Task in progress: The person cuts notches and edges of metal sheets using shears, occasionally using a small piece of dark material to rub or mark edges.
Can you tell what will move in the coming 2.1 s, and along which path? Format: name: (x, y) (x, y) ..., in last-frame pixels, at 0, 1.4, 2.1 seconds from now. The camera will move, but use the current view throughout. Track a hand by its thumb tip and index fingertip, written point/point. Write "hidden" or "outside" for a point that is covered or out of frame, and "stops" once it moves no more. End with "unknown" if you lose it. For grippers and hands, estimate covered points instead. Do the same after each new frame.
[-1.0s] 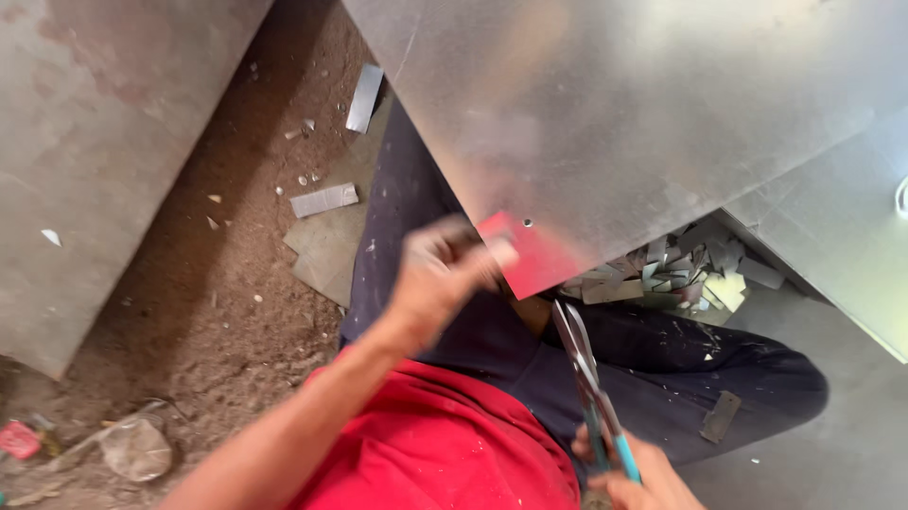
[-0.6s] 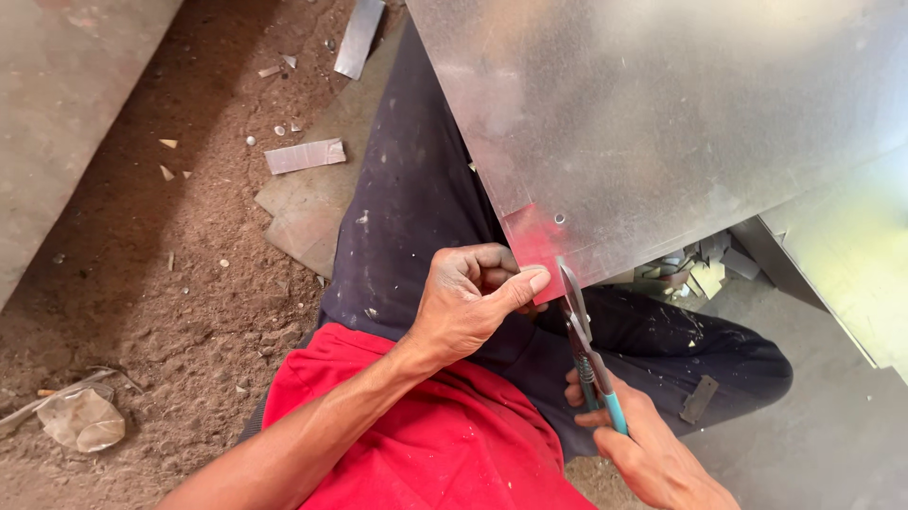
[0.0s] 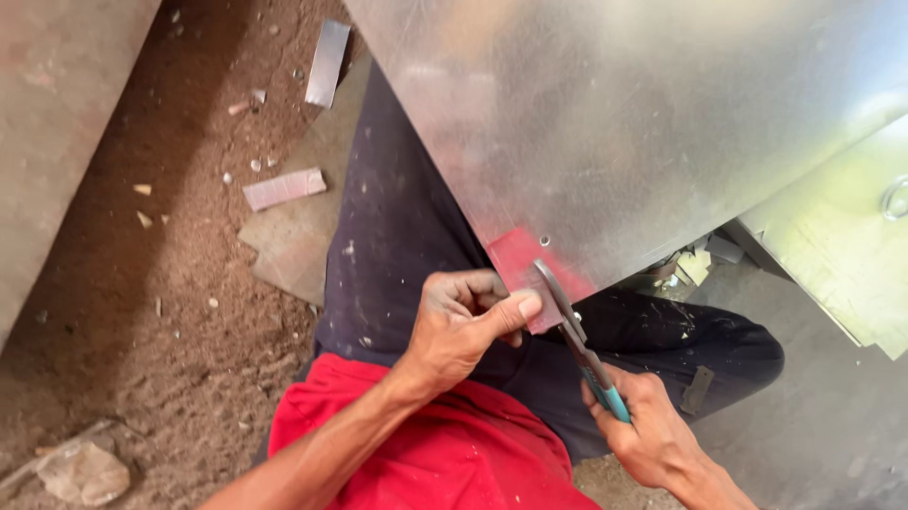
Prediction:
metal shears with teal handles: (579, 340) (639, 319) (561, 228)
large silver metal sheet with punched hole: (617, 127) (595, 68) (469, 29)
left hand: (528, 299)/(523, 315) (581, 244)/(580, 260) (392, 215)/(407, 180)
right hand: (597, 410)/(590, 397) (625, 385)/(614, 375) (608, 294)/(582, 263)

